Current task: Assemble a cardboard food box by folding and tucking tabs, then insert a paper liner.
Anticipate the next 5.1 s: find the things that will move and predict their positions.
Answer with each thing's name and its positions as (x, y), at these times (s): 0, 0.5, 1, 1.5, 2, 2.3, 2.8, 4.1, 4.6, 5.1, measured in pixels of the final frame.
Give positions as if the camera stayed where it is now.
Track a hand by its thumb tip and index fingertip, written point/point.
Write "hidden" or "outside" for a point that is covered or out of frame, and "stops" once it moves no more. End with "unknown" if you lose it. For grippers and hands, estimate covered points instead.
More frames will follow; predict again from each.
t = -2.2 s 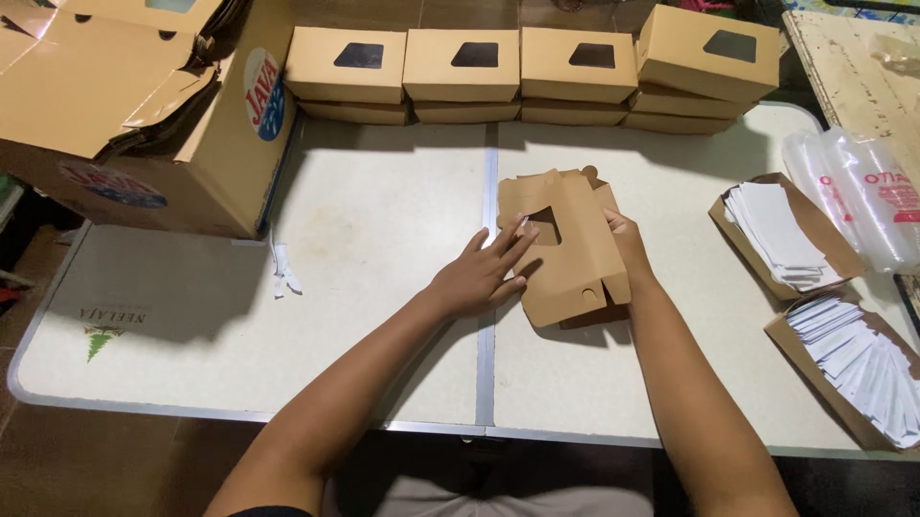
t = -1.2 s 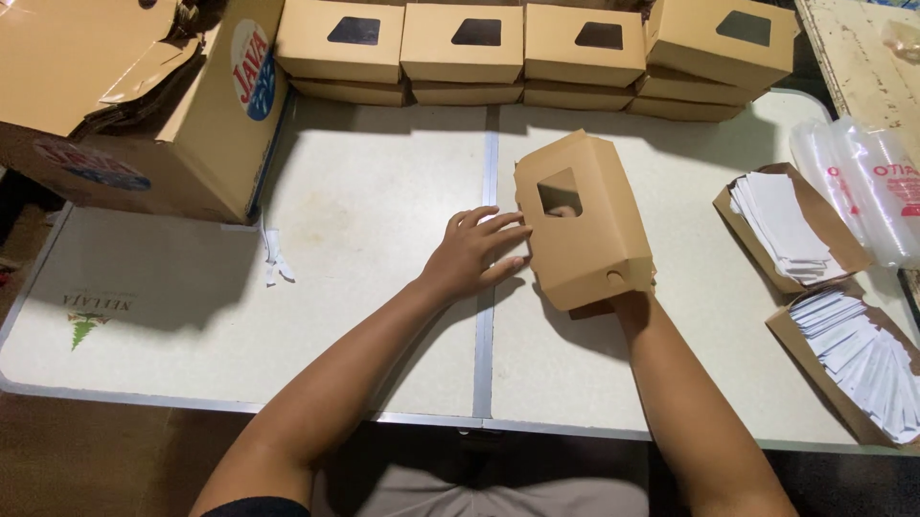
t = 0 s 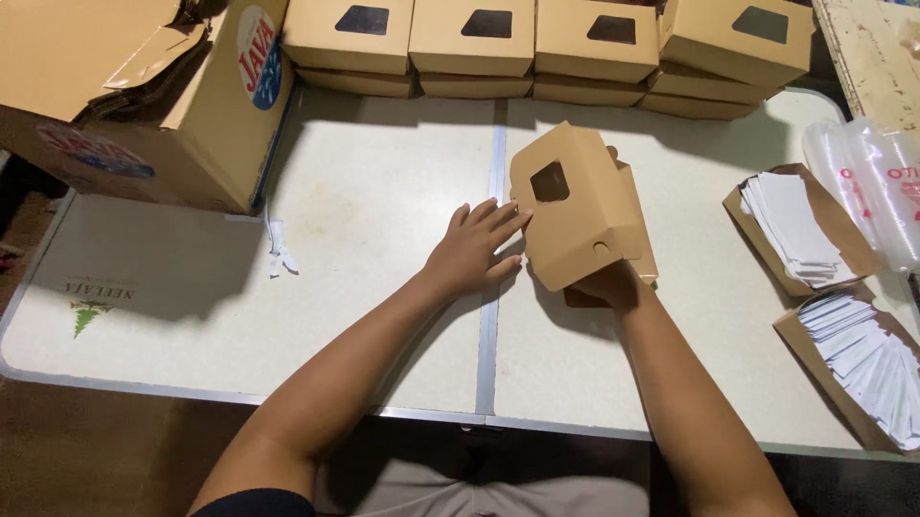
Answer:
brown cardboard food box with window: (579, 213) (539, 217) (542, 214) (523, 214) (504, 223) (483, 218) (464, 239) (448, 238) (442, 237) (439, 238)
left hand: (518, 258)/(530, 215) (433, 177)/(422, 133) (504, 256)/(510, 232) (478, 241)/(483, 227) (483, 267)/(481, 213) (492, 266)/(512, 232) (513, 270)/(518, 241) (516, 236)/(525, 232) (520, 239)/(524, 241) (518, 235)/(524, 231)
right hand: (515, 272)/(528, 217) (513, 270)/(530, 215) (523, 249)/(542, 202) (617, 204)/(649, 178) (597, 214)/(603, 209) (580, 219)/(582, 216) (534, 252)/(537, 251) (552, 218)/(548, 232) (531, 238)/(536, 238) (543, 219)/(536, 232)

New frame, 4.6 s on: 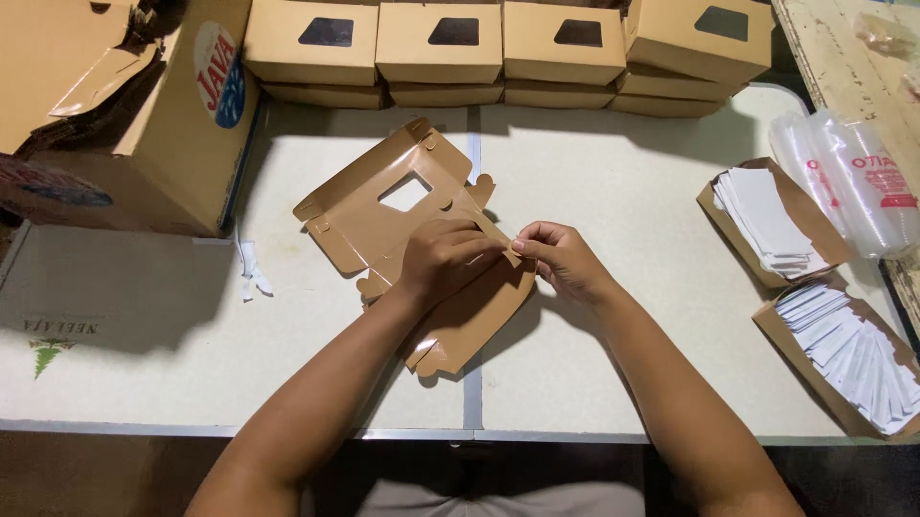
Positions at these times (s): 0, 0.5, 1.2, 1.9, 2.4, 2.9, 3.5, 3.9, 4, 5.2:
brown cardboard food box with window: (420, 247) (417, 248) (404, 250) (403, 249) (422, 236) (478, 200) (456, 188) (448, 187) (449, 187) (438, 190)
left hand: (498, 244)/(502, 246) (495, 240)/(501, 237) (490, 240)/(490, 235) (491, 237)/(494, 238) (494, 245)/(504, 233) (494, 279)/(497, 277) (486, 241)/(491, 237) (491, 242)/(493, 243) (492, 243)/(492, 247) (496, 243)/(495, 237)
right hand: (510, 243)/(515, 242) (520, 223)/(515, 236) (504, 250)/(494, 230) (502, 250)/(510, 250) (527, 227)/(531, 224) (588, 197)/(591, 192) (518, 259)/(533, 256) (505, 256)/(525, 260) (503, 257)/(526, 259) (519, 251)/(533, 227)

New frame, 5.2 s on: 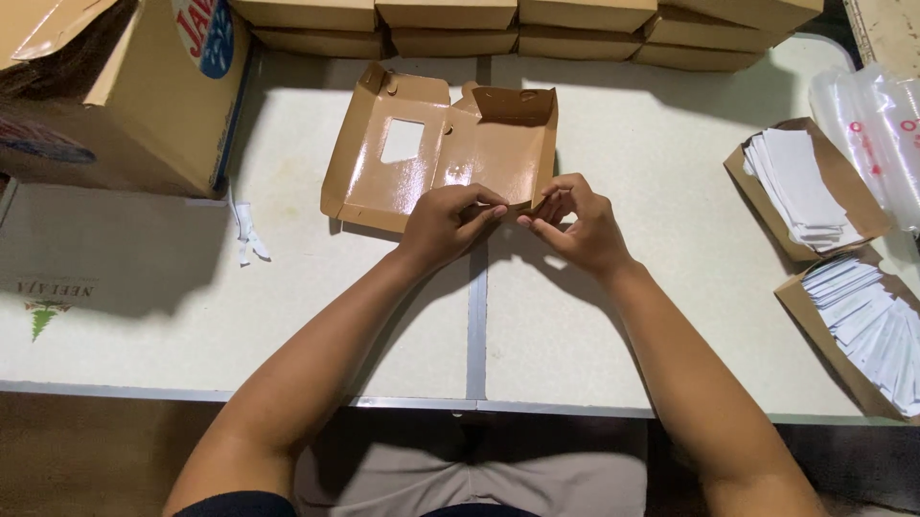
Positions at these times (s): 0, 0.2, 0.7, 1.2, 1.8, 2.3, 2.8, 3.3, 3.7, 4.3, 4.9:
brown cardboard food box with window: (443, 151) (434, 151) (450, 162) (483, 149) (496, 123) (492, 125) (559, 138) (558, 182) stops
left hand: (504, 210)/(504, 204) (505, 219)/(510, 211) (506, 236)/(493, 165) (516, 265)/(523, 261) (476, 180)/(466, 159) (465, 168)/(483, 191) (489, 208)/(491, 144) (495, 213)/(500, 156) (486, 211)/(508, 163) (479, 223)/(513, 166) (473, 226)/(504, 161)
right hand: (528, 219)/(545, 193) (524, 223)/(535, 198) (502, 230)/(514, 223) (529, 203)/(539, 205) (515, 208)/(522, 218) (520, 205)/(513, 209) (500, 212)/(509, 222) (490, 198)/(499, 203) (522, 221)/(526, 221) (533, 247)/(535, 243) (523, 259)/(521, 252)

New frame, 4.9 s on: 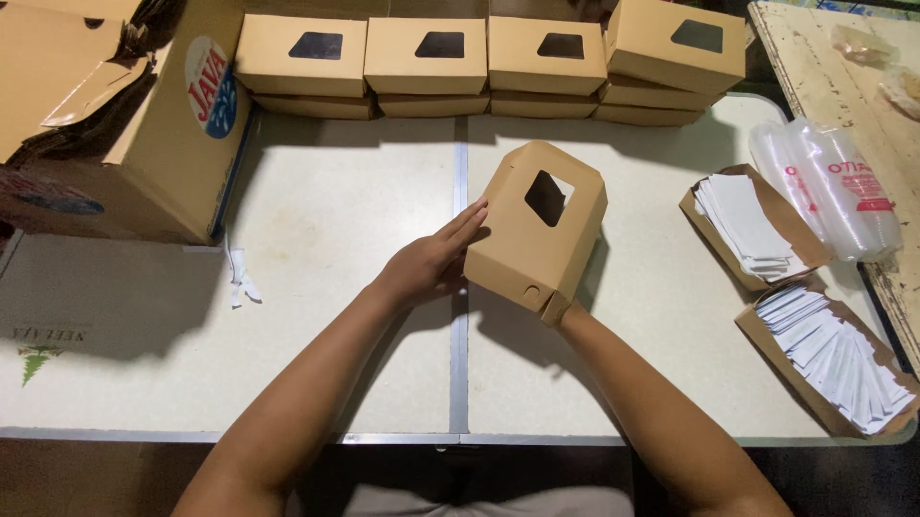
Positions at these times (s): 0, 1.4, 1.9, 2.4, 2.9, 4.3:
brown cardboard food box with window: (538, 228) (508, 212) (472, 201) (459, 199) (452, 201) (444, 201)
left hand: (458, 269)/(484, 209) (483, 276)/(457, 203) (429, 194)/(443, 224) (410, 205)/(402, 198) (469, 246)/(472, 223) (483, 269)/(480, 260)
right hand: (507, 299)/(506, 292) (471, 278)/(473, 259) (551, 208)/(548, 205) (551, 215)/(536, 226) (529, 224)/(514, 215) (501, 254)/(501, 231)

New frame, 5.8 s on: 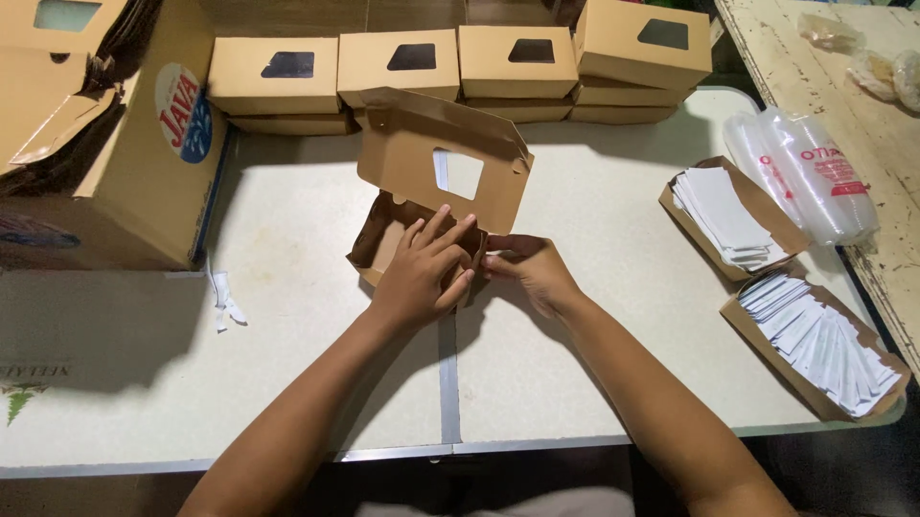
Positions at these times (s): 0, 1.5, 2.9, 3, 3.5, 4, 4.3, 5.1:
brown cardboard food box with window: (436, 198) (459, 197) (417, 215) (404, 223) (401, 246) stops
left hand: (472, 275)/(464, 271) (486, 291)/(481, 275) (470, 255)/(463, 262) (463, 259)/(457, 272) (472, 268)/(475, 272) (474, 265)/(473, 269) (461, 265)/(464, 271) (465, 262)/(470, 265)
right hand: (480, 262)/(483, 239) (515, 234)/(521, 247) (484, 255)/(490, 254) stops

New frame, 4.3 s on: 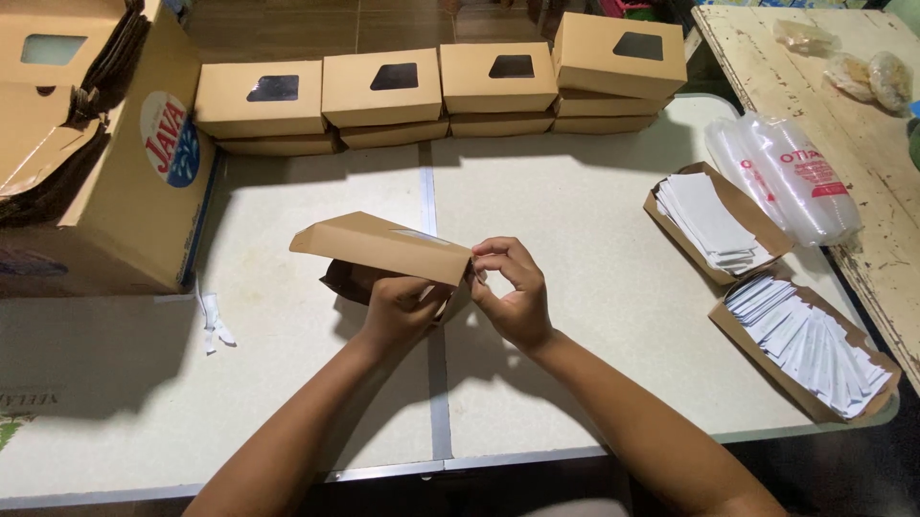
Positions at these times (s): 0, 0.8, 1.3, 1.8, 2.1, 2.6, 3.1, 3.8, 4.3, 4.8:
brown cardboard food box with window: (388, 263) (389, 258) (387, 257) (390, 258) (386, 256) (384, 259) (454, 249) (467, 239) (488, 237) (494, 241)
left hand: (447, 279)/(451, 285) (450, 276)/(455, 279) (451, 267)/(447, 284) (448, 276)/(443, 297) (450, 272)/(445, 277) (451, 287)/(457, 284) (443, 297)/(463, 301) (413, 259)/(410, 235) (446, 278)/(442, 259) (434, 271)/(439, 268)
right hand: (467, 274)/(472, 274) (469, 271)/(475, 268) (460, 279)/(468, 274) (461, 278)/(472, 278) (455, 288)/(464, 281) (461, 283)/(468, 258) (530, 232)/(531, 194) (499, 274)/(504, 269) (465, 288)/(477, 296) (467, 268)/(479, 283)

